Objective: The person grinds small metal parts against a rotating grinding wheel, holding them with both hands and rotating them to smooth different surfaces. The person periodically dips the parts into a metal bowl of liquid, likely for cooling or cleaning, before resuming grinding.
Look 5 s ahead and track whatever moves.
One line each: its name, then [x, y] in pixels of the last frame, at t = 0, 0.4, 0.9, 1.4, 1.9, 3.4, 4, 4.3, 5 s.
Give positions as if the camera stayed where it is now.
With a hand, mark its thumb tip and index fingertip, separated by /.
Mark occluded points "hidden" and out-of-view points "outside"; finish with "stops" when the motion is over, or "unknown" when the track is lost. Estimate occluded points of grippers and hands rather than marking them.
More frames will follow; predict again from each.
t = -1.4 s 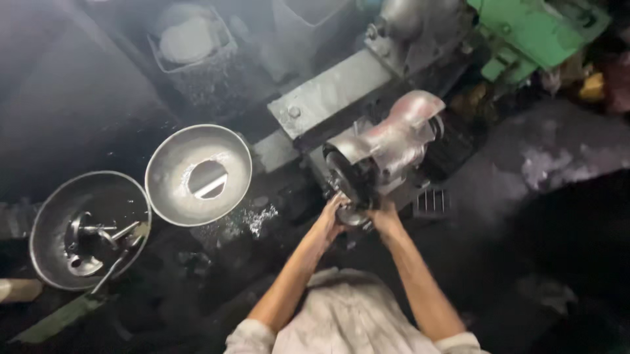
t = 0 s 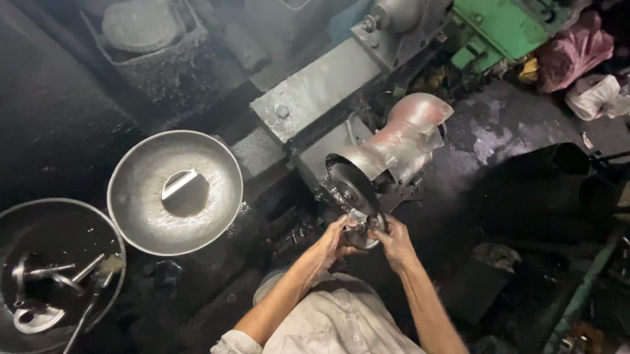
left hand: [351, 218]/[363, 218] [350, 210]/[362, 215] [354, 223]/[364, 226] [358, 226]/[364, 225] [353, 230]/[363, 232] [344, 209]/[354, 218] [358, 220]/[373, 225] [349, 217]/[363, 219] [346, 221]/[363, 233]
right hand: [369, 229]/[367, 219] [371, 227]/[370, 216] [373, 231]/[380, 213] [376, 233]/[372, 227] [374, 238]/[371, 234] [367, 234]/[367, 207] [375, 240]/[374, 227] [370, 229]/[366, 223] [365, 248]/[366, 238]

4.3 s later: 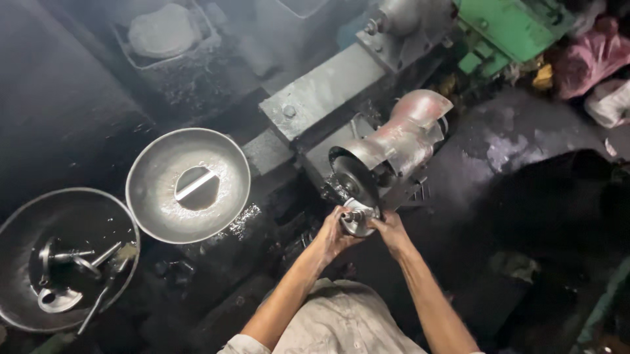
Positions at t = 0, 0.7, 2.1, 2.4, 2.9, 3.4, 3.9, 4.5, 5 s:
steel disc with shaft (crankshaft half): [358, 219] [358, 232] [350, 240] [354, 234] [354, 234] [370, 232] [392, 255] [358, 228] [371, 231]
left hand: [346, 207]/[361, 210] [344, 212]/[361, 224] [318, 227]/[342, 237] [327, 220]/[353, 223] [328, 227]/[344, 227] [341, 222]/[362, 229] [359, 246]/[380, 245] [328, 216]/[356, 221] [340, 219]/[368, 226]
right hand: [369, 220]/[364, 215] [364, 238]/[365, 229] [357, 253]/[357, 243] [355, 243]/[354, 237] [361, 243]/[361, 236] [369, 242]/[370, 233] [401, 272]/[414, 246] [359, 238]/[359, 230] [373, 243]/[375, 229]

